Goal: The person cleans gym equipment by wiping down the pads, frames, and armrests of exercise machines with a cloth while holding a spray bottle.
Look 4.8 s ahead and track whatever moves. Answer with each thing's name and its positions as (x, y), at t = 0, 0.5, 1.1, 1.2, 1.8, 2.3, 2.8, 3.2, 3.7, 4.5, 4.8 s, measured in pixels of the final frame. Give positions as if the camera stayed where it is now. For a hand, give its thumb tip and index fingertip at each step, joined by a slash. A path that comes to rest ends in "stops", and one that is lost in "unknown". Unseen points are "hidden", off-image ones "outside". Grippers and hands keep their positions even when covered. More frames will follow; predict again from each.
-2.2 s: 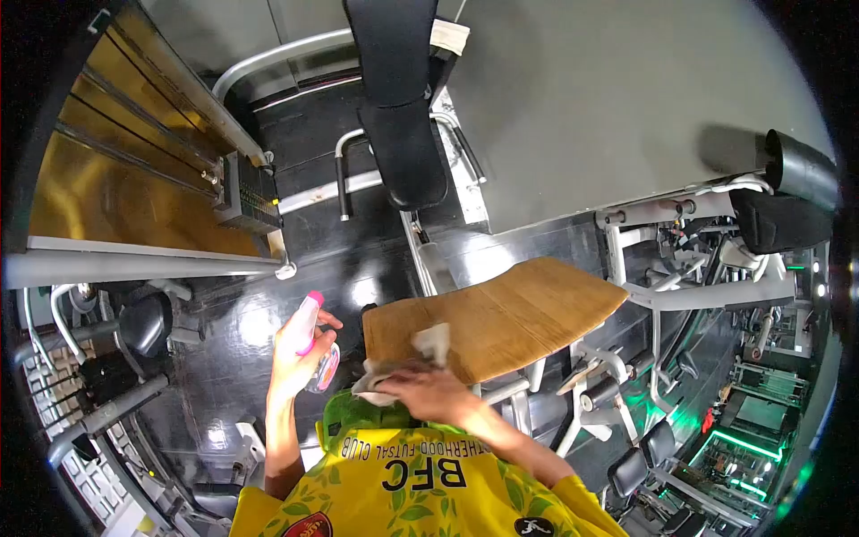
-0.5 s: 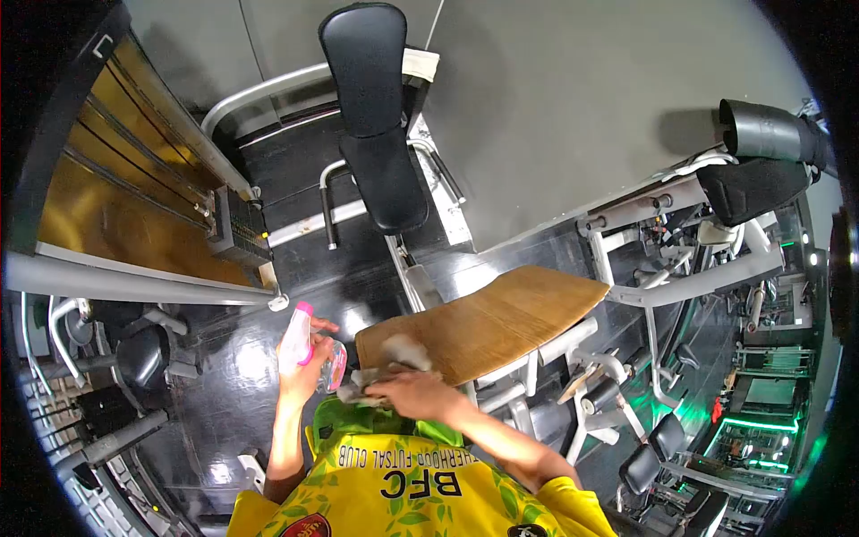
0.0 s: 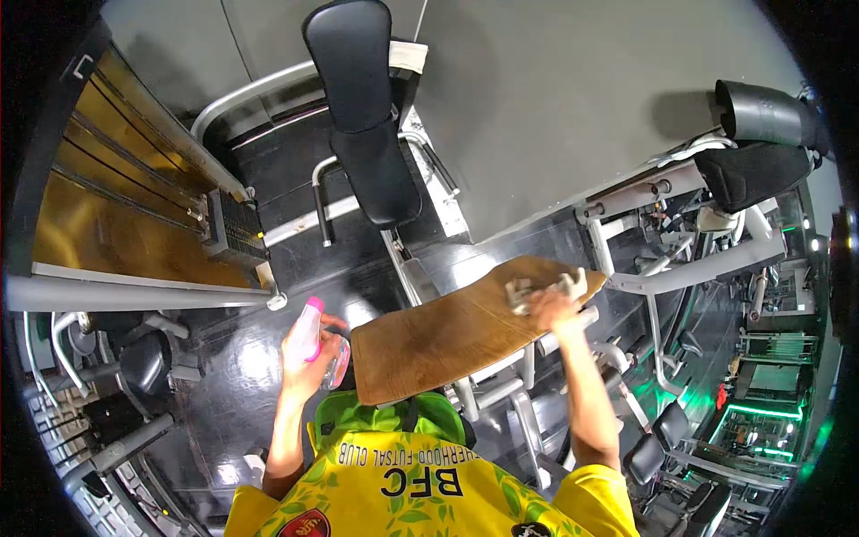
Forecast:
clear spray bottle with pink nozzle: (318, 342) (331, 341) (363, 328) (370, 324) (376, 320) (375, 316) (407, 304) (393, 310) (384, 315) (387, 324) (390, 325)
beige cleaning cloth: (541, 291) (515, 302) (538, 292) (578, 272) (572, 265) (551, 266) (504, 272) (504, 262) (547, 267) (547, 262) (515, 253)
left hand: (334, 340)/(330, 320) (346, 340)/(344, 318) (381, 329)/(380, 301) (390, 328)/(390, 302) (396, 322)/(396, 306) (393, 319)/(391, 306) (431, 304)/(428, 293) (417, 310)/(412, 300) (408, 318)/(406, 305) (404, 327)/(401, 312) (407, 326)/(402, 312)
right hand: (538, 302)/(537, 295) (544, 294)/(547, 300) (559, 301)/(558, 293) (575, 276)/(578, 272) (565, 277)/(566, 274) (543, 276)/(533, 273) (513, 270)/(515, 267) (512, 259)/(512, 262) (565, 267)/(556, 261) (557, 263)/(556, 260) (522, 255)/(521, 254)

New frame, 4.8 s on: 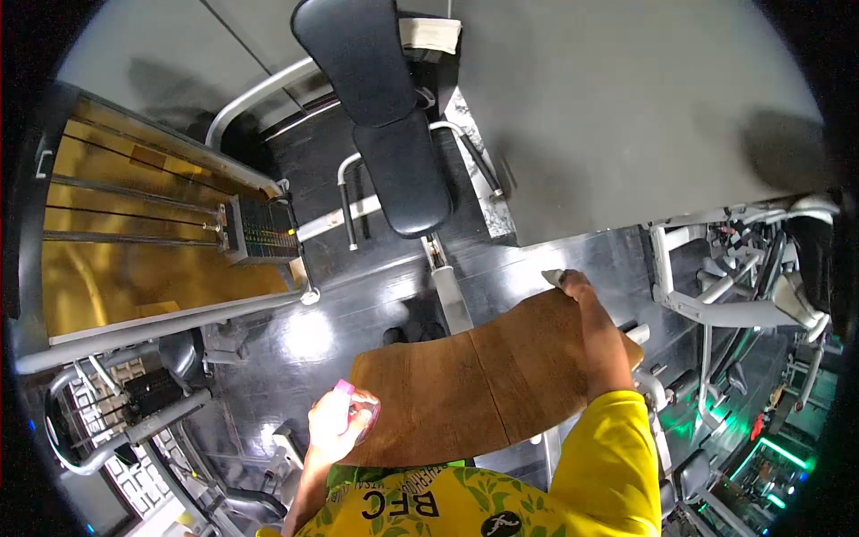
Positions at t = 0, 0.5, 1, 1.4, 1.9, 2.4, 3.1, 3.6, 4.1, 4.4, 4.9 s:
clear spray bottle with pink nozzle: (346, 411) (328, 406) (290, 417) (273, 436) (260, 445) (252, 443) (260, 431) (268, 427) (277, 423) stops
beige cleaning cloth: (556, 278) (521, 286) (454, 328) (380, 341) (371, 362) (340, 416) (486, 402) (395, 421) (474, 388) (388, 411) (509, 402)
left hand: (366, 411)/(361, 398) (348, 406)/(342, 396) (305, 418)/(301, 407) (288, 436)/(283, 426) (274, 445)/(266, 433) (269, 442)/(245, 423) (280, 434)/(272, 422) (290, 432)/(284, 423) (300, 426)/(295, 418) (299, 425)/(292, 415) (304, 429)/(302, 422)
right hand: (563, 282)/(563, 279) (510, 303)/(511, 303) (447, 335)/(452, 330) (379, 341)/(380, 336) (369, 371)/(368, 373) (352, 441)/(336, 441) (526, 423)/(509, 410) (429, 449)/(404, 435) (491, 401)/(479, 386) (434, 439)/(416, 415) (546, 376)/(546, 356)

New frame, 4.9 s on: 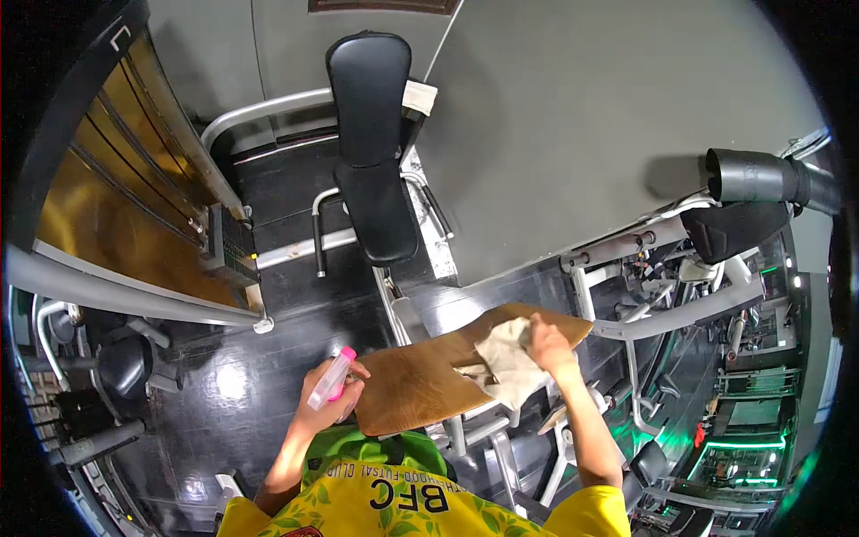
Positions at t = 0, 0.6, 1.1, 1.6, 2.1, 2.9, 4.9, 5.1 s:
clear spray bottle with pink nozzle: (334, 381) (350, 385) (377, 371) (395, 361) (395, 359) (388, 345) (305, 398) (284, 403)
beige cleaning cloth: (509, 361) (500, 352) (474, 350) (479, 338) (483, 330) (515, 306) (427, 346) (455, 328)
left hand: (360, 384)/(362, 373) (375, 387)/(374, 373) (399, 378)/(398, 364) (416, 368)/(414, 352) (417, 365)/(415, 351) (410, 347)/(406, 339) (329, 394)/(323, 384) (308, 400)/(301, 390)
right hand: (535, 333)/(531, 320) (518, 362)/(523, 350) (505, 357)/(497, 349) (508, 347)/(493, 341) (506, 338)/(500, 336) (516, 302)/(517, 305) (459, 345)/(443, 343) (466, 335)/(455, 332)

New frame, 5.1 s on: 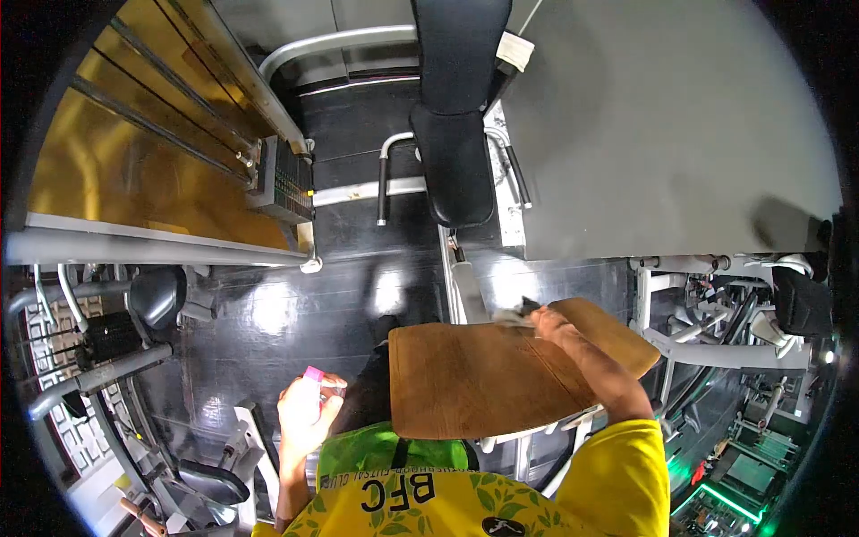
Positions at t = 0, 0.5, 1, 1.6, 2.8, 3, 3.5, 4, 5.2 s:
clear spray bottle with pink nozzle: (313, 397) (314, 393) (301, 395) (306, 389) (307, 388) (309, 388) (330, 386) (336, 399) (350, 479)
beige cleaning cloth: (517, 314) (486, 343) (435, 378) (442, 348) (418, 321) (368, 341) (430, 409) (612, 346) (468, 397)
left hand: (341, 397)/(335, 384) (341, 394)/(334, 383) (327, 397)/(320, 390) (329, 391)/(323, 380) (326, 387)/(324, 378) (329, 388)/(326, 379) (349, 388)/(346, 379) (362, 404)/(356, 397) (373, 475)/(346, 448)
right hand: (526, 324)/(515, 318) (517, 352)/(490, 347) (463, 398)/(438, 382) (457, 375)/(439, 361) (414, 328)/(419, 326) (382, 340)/(380, 344) (475, 433)/(444, 423) (603, 360)/(607, 353) (496, 405)/(493, 400)

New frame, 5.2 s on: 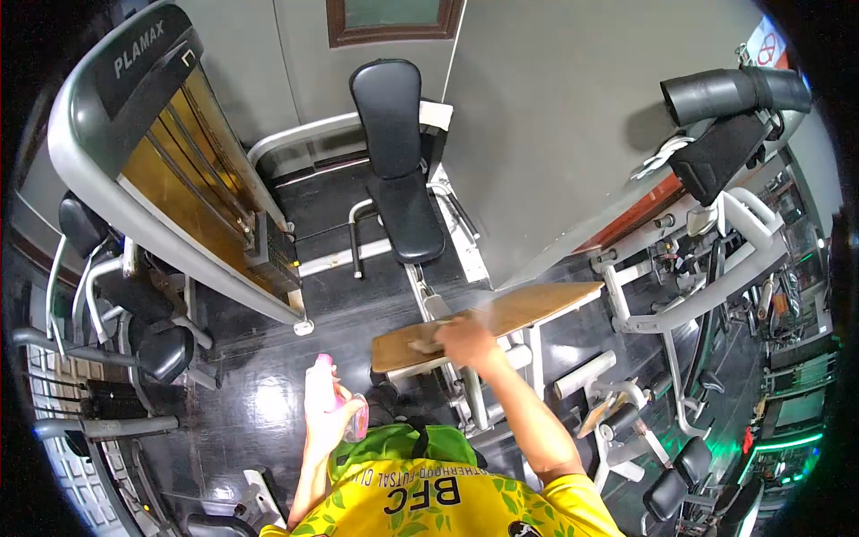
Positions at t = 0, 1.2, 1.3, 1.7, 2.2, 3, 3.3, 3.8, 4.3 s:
clear spray bottle with pink nozzle: (336, 400) (381, 424) (381, 425) (405, 418) (391, 437) (349, 430) (352, 434) (322, 430) (347, 444)
beige cleaning cloth: (432, 338) (507, 399) (507, 397) (492, 401) (473, 355) (413, 380) (540, 349) (345, 389) (502, 343)
left hand: (356, 400)/(330, 360) (400, 428)/(393, 415) (400, 425)/(393, 416) (423, 425)/(416, 417) (414, 439)/(413, 430) (368, 426)/(363, 416) (367, 431)/(360, 408) (334, 425)/(325, 407) (362, 440)/(358, 429)
right hand: (457, 340)/(455, 340) (513, 405)/(515, 391) (513, 404)/(515, 390) (507, 399)/(506, 385) (459, 374)/(463, 360) (442, 397)/(428, 382) (529, 368)/(532, 350) (373, 414)/(357, 394) (483, 361)/(490, 351)

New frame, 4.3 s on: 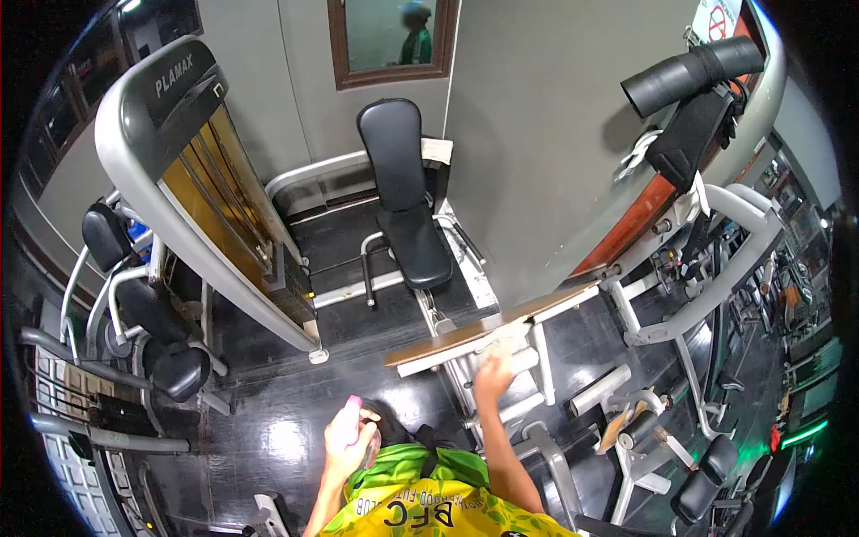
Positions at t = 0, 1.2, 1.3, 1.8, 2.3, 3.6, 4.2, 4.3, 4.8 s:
clear spray bottle with pink nozzle: (357, 430) (404, 420) (412, 420) (418, 403) (389, 387) (416, 403) (441, 400) (445, 398) (461, 383)
beige cleaning cloth: (507, 342) (448, 368) (427, 380) (489, 351) (401, 417) (444, 474) (457, 479) (459, 478) (529, 392)
left hand: (371, 426)/(367, 414) (421, 424)/(423, 410) (426, 422)/(429, 408) (431, 413)/(438, 404) (400, 406)/(408, 399) (432, 413)/(436, 407) (457, 407)/(459, 401) (461, 405)/(463, 399) (474, 391)/(479, 386)
right hand: (489, 361)/(497, 353) (428, 400)/(420, 378) (428, 407)/(420, 387) (463, 378)/(471, 352) (402, 430)/(407, 403) (448, 485)/(453, 481) (459, 491)/(461, 486) (463, 490)/(463, 485) (511, 398)/(523, 396)

